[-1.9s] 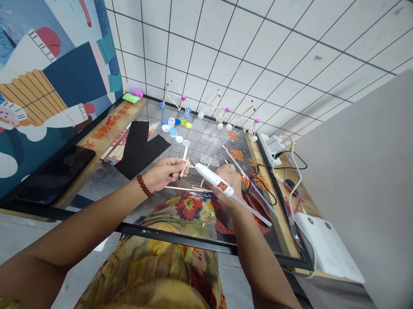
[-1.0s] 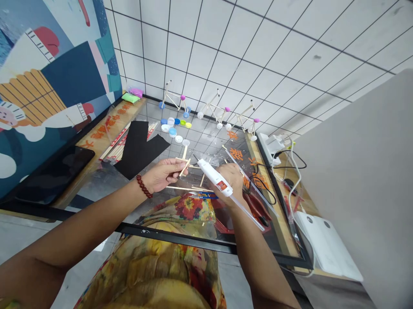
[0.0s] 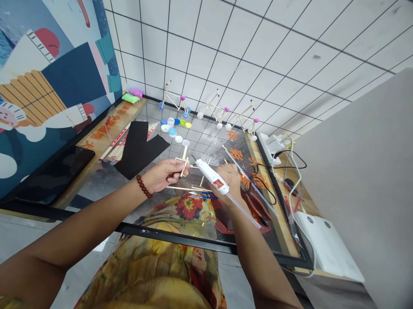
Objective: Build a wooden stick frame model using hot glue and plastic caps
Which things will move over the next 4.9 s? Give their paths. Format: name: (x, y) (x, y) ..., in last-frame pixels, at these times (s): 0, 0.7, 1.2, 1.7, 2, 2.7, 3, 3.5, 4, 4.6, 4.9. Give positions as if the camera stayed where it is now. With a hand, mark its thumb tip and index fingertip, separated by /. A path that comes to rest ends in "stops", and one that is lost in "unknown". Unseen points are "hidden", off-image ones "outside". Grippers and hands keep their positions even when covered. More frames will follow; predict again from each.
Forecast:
white hot glue gun: (212, 176) (214, 179) (210, 179) (223, 170) (212, 180) (238, 160) (247, 163) (227, 163) (231, 163) stops
short wooden stick: (184, 168) (184, 168) (183, 169) (183, 170) (184, 169) (184, 168) (184, 168) (182, 166) (181, 161) (158, 138) (145, 130)
left hand: (187, 166)/(189, 168) (188, 167)/(188, 168) (187, 166)/(189, 169) (187, 167)/(188, 171) (189, 169)/(187, 171) (189, 169)/(185, 171) (188, 169)/(186, 170) (186, 167)/(182, 167) (184, 163)/(182, 165) (160, 134)/(158, 138) (148, 126)/(146, 131)
right hand: (209, 176)/(214, 183) (208, 178)/(213, 183) (209, 177)/(213, 183) (217, 172)/(221, 177) (209, 177)/(212, 182) (229, 165)/(234, 164) (236, 167)/(237, 164) (224, 168)/(227, 164) (230, 180)/(234, 179) (208, 164)/(203, 163) (205, 162)/(203, 163)

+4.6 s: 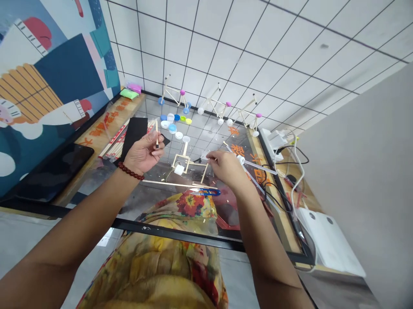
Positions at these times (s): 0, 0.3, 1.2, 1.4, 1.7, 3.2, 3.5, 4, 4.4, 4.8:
short wooden stick: (157, 134) (144, 127) (183, 163) (183, 164) (185, 165) (190, 174) (190, 176) (189, 171) (185, 164) (187, 167)
small black paper strip: (198, 160) (198, 160) (203, 171) (193, 183) hidden (203, 166) (202, 168) (201, 168) (199, 170) (198, 172)
left hand: (160, 130)/(157, 134) (147, 122)/(144, 127) (185, 161)/(186, 161) (185, 160)/(186, 161) (188, 165)/(188, 164) (195, 172)/(192, 176) (195, 174)/(194, 178) (193, 169)/(193, 171) (190, 162)/(189, 164) (192, 167)/(191, 168)
right hand: (209, 161)/(203, 160) (205, 159)/(203, 160) (200, 173)/(204, 167) (194, 182)/(194, 178) (186, 181)/(188, 167) (207, 170)/(205, 168) (207, 173)/(202, 170) (203, 168)/(203, 166) (196, 182)/(195, 183) (199, 172)/(198, 174)

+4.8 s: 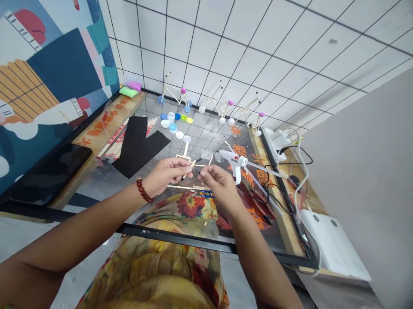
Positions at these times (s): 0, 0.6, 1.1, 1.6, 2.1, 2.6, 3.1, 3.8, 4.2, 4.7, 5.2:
short wooden stick: (188, 169) (193, 176) stops
left hand: (194, 169)/(192, 170) (198, 179)/(195, 176) stops
right hand: (201, 173)/(200, 175) (202, 172)/(209, 165) (202, 173)/(210, 169) (202, 174)/(210, 170) (201, 174)/(210, 171) (200, 175)/(207, 168) (199, 176)/(197, 173) (200, 176)/(198, 172) (201, 176)/(198, 173) stops

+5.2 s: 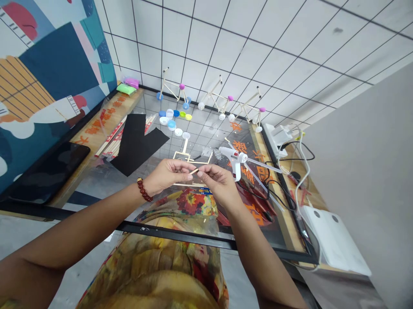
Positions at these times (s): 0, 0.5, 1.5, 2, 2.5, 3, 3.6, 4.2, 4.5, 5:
left hand: (195, 179)/(197, 170) (195, 180)/(195, 170) (197, 183)/(193, 176) (197, 183)/(194, 183) (196, 181)/(195, 181) (195, 179)/(195, 176) stops

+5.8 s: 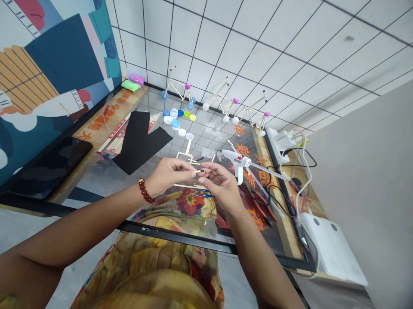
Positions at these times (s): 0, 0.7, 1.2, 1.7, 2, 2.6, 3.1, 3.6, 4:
left hand: (199, 175)/(198, 173) (198, 178)/(198, 179) (197, 174)/(197, 175) (197, 177)/(199, 178) (200, 179)/(199, 180) (197, 172)/(196, 171) (195, 174)/(195, 172) (197, 170)/(194, 167) (199, 171)/(194, 163)
right hand: (200, 179)/(202, 168) (202, 177)/(204, 175) (202, 176)/(201, 169) (203, 175)/(203, 172) (204, 178)/(205, 177) (202, 175)/(199, 167) (203, 174)/(199, 170) (203, 173)/(199, 173) (200, 176)/(198, 177)

